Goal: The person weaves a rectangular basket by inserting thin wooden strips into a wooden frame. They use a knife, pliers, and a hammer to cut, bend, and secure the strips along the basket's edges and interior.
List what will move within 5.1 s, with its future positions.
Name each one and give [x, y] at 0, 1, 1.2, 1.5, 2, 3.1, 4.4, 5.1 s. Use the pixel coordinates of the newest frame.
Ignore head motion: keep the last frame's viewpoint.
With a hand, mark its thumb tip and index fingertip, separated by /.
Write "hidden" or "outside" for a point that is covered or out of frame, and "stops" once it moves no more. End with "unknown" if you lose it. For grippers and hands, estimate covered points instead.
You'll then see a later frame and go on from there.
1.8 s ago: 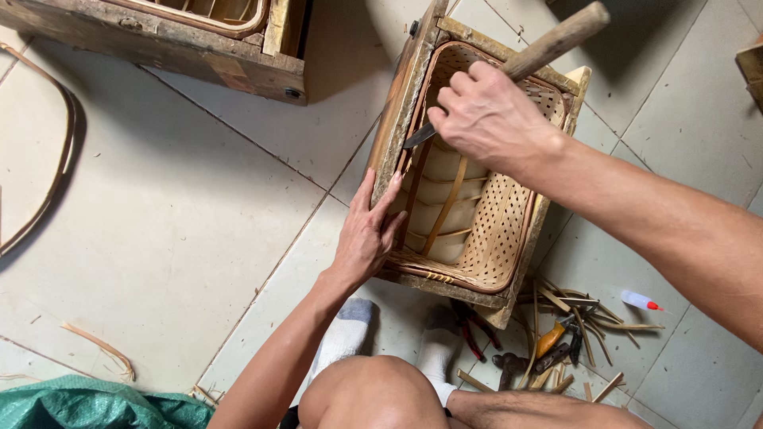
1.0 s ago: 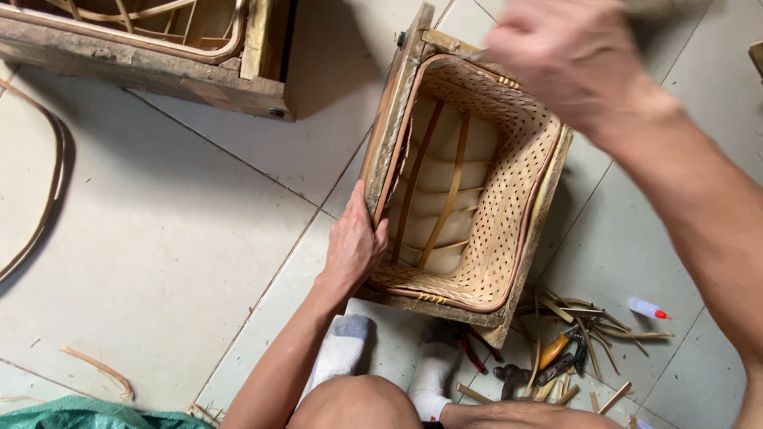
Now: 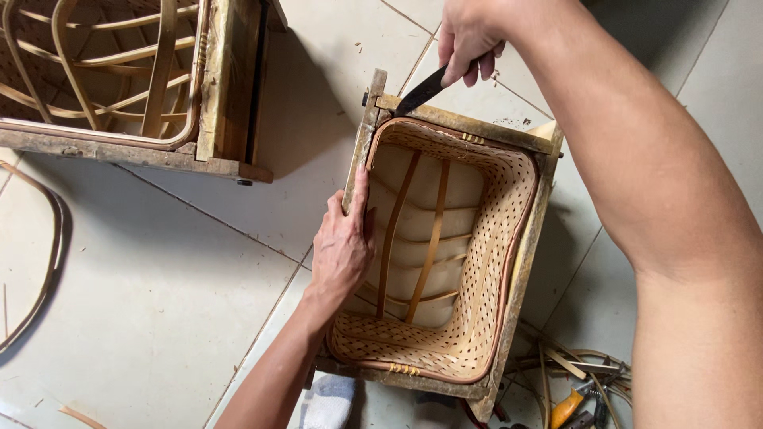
long knife with wooden handle: [465, 60] [455, 50] [417, 58] [367, 69] [402, 40] [508, 43] [674, 172] [586, 300]
left hand: [367, 222]/[355, 165] [360, 220]/[361, 158] [351, 221]/[347, 159] [357, 218]/[346, 160] [372, 206]/[342, 172] [393, 162]/[375, 129] [474, 122]/[470, 118] [541, 302]/[501, 237]
right hand: [451, 83]/[455, 76] [420, 95]/[420, 95] [418, 98]/[415, 85] [365, 80]/[381, 88] [404, 25]/[410, 35] [469, 80]/[481, 75] [612, 167]/[612, 163] [565, 253]/[557, 264]

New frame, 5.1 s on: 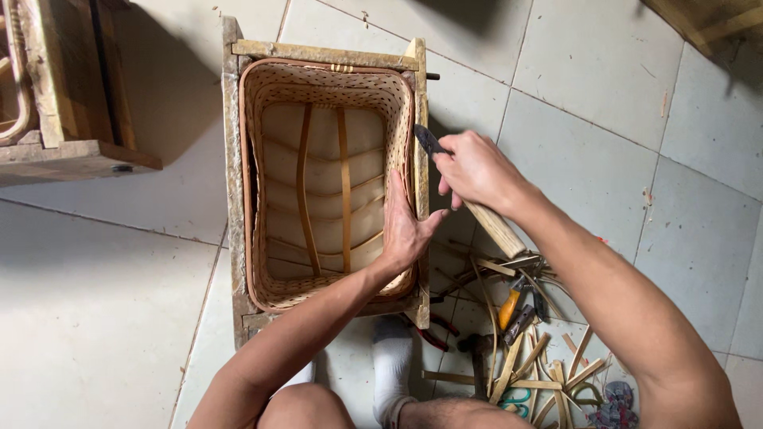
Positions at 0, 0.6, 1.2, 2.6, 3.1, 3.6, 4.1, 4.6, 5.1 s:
long knife with wooden handle: [470, 193] [498, 226] [504, 379] [504, 250] stops
long thin bamboo strip: hidden hidden hidden hidden hidden outside outside [363, 303] outside
left hand: [445, 214]/[392, 165] [436, 220]/[397, 173] [362, 332]/[359, 287] [211, 328]/[167, 304] outside outside outside outside outside
right hand: [437, 155]/[438, 170] [471, 195]/[459, 178] [470, 346]/[455, 317] [467, 249]/[475, 225] unknown

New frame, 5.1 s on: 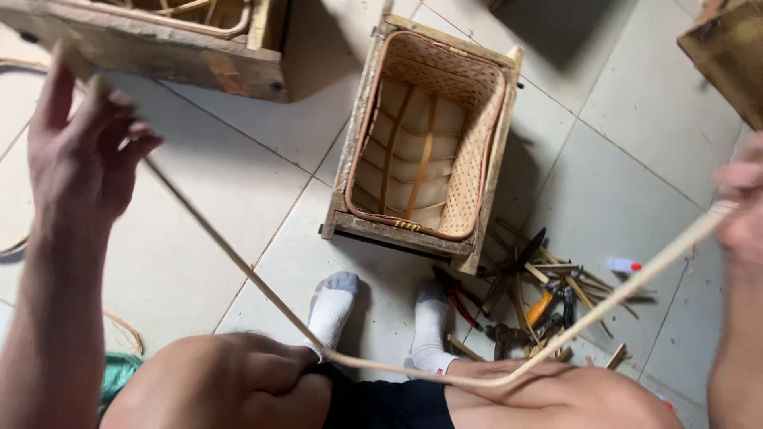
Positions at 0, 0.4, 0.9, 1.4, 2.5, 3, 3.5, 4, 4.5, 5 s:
long thin bamboo strip: [411, 373] [435, 423] [424, 358] [416, 209] [406, 218] [407, 231] [416, 236] [398, 242] [390, 223] [401, 228]
left hand: [103, 105]/[81, 63] [389, 164]/[412, 145] [300, 157]/[303, 133] [400, 78]/[404, 31] [393, 126]/[388, 100] [394, 222]/[367, 224] [396, 225]/[364, 233] [446, 242]/[439, 242] [440, 248]/[439, 242] [430, 125]/[442, 108]

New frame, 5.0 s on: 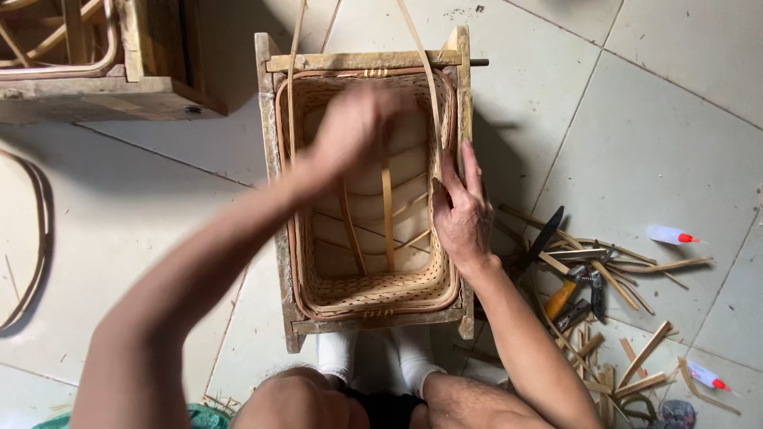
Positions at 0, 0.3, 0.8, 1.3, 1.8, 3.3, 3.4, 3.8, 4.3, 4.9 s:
left hand: [397, 132]/[409, 105] [391, 41]/[377, 45] [349, 79]/[356, 75] [367, 94]/[369, 92] [384, 112]/[377, 69] [344, 301]/[317, 302] [347, 304]/[321, 307] [350, 298]/[323, 308] [300, 203]/[289, 179] [275, 146]/[254, 91]
right hand: [441, 185]/[445, 148] [437, 183]/[451, 147] [434, 174]/[470, 134] [433, 124]/[447, 118] [438, 108]/[455, 102] [446, 292]/[451, 297] [443, 300]/[445, 298] [439, 307]/[441, 302] [360, 342]/[347, 299] [322, 330]/[312, 296]

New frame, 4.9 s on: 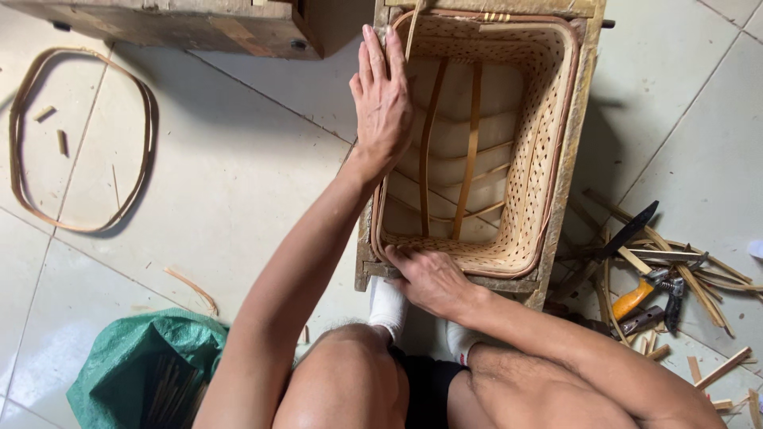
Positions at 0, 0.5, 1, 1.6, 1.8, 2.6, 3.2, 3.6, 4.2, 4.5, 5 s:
long thin bamboo strip: [453, 262] [449, 258] [452, 238] [450, 237] [453, 238] [453, 239] [460, 244] [456, 236] [450, 236] [457, 233] [451, 242]
left hand: [386, 95]/[385, 33] [381, 120]/[375, 52] [376, 141]/[369, 81] [414, 73]/[356, 29] [411, 19]/outside [404, 25]/[381, 11] [405, 24]/[384, 8] [396, 22]/outside [397, 27]/outside [444, 17]/outside [452, 15]/[468, 5]
right hand: [394, 283]/[390, 249] [457, 93]/[457, 77] unknown

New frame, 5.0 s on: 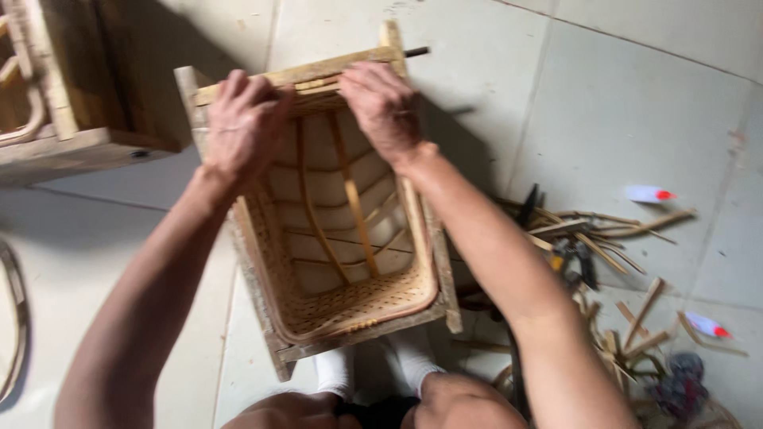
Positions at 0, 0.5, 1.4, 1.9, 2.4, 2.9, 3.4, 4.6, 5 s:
long thin bamboo strip: [361, 317] [345, 307] [378, 310] [376, 310] [369, 307] [363, 306] [363, 308] [367, 308] [360, 308]
pruning shears with orange and black handles: [569, 250] [569, 250] [673, 317] [571, 229] [362, 165] [349, 163] [341, 137] [513, 103] [489, 86]
left hand: [279, 107]/[289, 94] [268, 99]/[270, 98] [305, 94]/[312, 90] [301, 84]/[301, 83] [298, 92]/[304, 77] [302, 95]/[308, 70] [305, 99]/[308, 76] [303, 95]/[318, 77] [311, 98]/[300, 78]
right hand: [350, 90]/[346, 85] [586, 265]/[592, 254] [685, 336]/[644, 326] [529, 266]/[519, 224] [348, 193]/[353, 182] [333, 185]/[347, 187] [332, 172]/[347, 169] [489, 118]/[529, 91] [344, 98]/[347, 70]

